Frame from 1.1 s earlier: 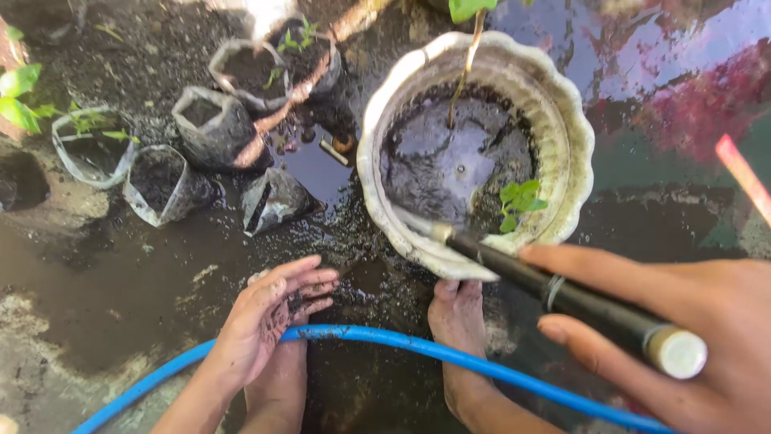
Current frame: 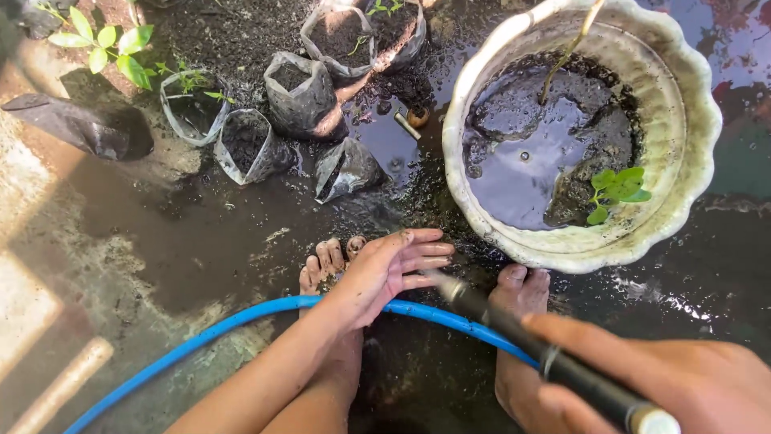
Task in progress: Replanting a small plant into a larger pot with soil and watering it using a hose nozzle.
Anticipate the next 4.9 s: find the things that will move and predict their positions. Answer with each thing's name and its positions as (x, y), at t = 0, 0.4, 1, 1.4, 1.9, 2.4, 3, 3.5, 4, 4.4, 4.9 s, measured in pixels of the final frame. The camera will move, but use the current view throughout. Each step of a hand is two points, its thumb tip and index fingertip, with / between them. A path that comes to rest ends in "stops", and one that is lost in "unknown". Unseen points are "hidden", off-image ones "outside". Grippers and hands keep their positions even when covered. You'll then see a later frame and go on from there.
white scalloped pot with soil and plant: (581, 133) (581, 133) (581, 133) (583, 120) (769, 99) outside outside hidden hidden hidden hidden
black hose spray nozzle: (557, 364) (545, 369) outside outside outside outside (769, 61) (593, 49) (587, 76) (537, 58) (535, 91)
blue garden hose: (301, 303) (303, 301) (526, 353) (532, 351) (620, 361) (695, 367) (609, 353) (528, 314) (519, 340) (514, 327) (515, 329)
left hand: (407, 231)/(440, 232) (406, 230)/(432, 244) (458, 193)/(449, 157) (513, 176)/(511, 137) (638, 137)/(641, 97) outside (455, 211)/(426, 185) (445, 311)/(451, 281) (411, 280)/(424, 269) (410, 267)/(422, 259) (404, 273)/(415, 266)
right hand: (598, 393)/(571, 321) (551, 405)/(527, 328) (528, 267)/(540, 255) (501, 264)/(518, 262) outside outside (737, 62)/outside (525, 211)/(559, 238) (559, 296)/(569, 305) (537, 236)/(559, 250) (511, 88)/(571, 96)

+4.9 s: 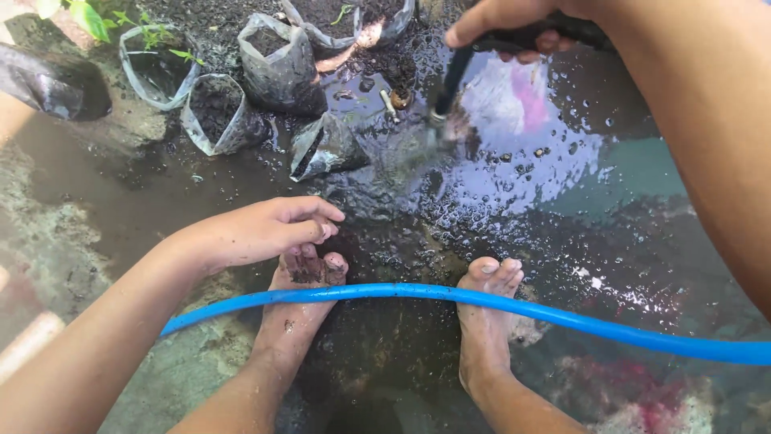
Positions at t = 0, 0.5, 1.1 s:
black hose spray nozzle: (470, 46) (446, 60) (447, 90)
right hand: (446, 40)/(504, 54) (481, 262)/(503, 255) (482, 265)/(481, 259)

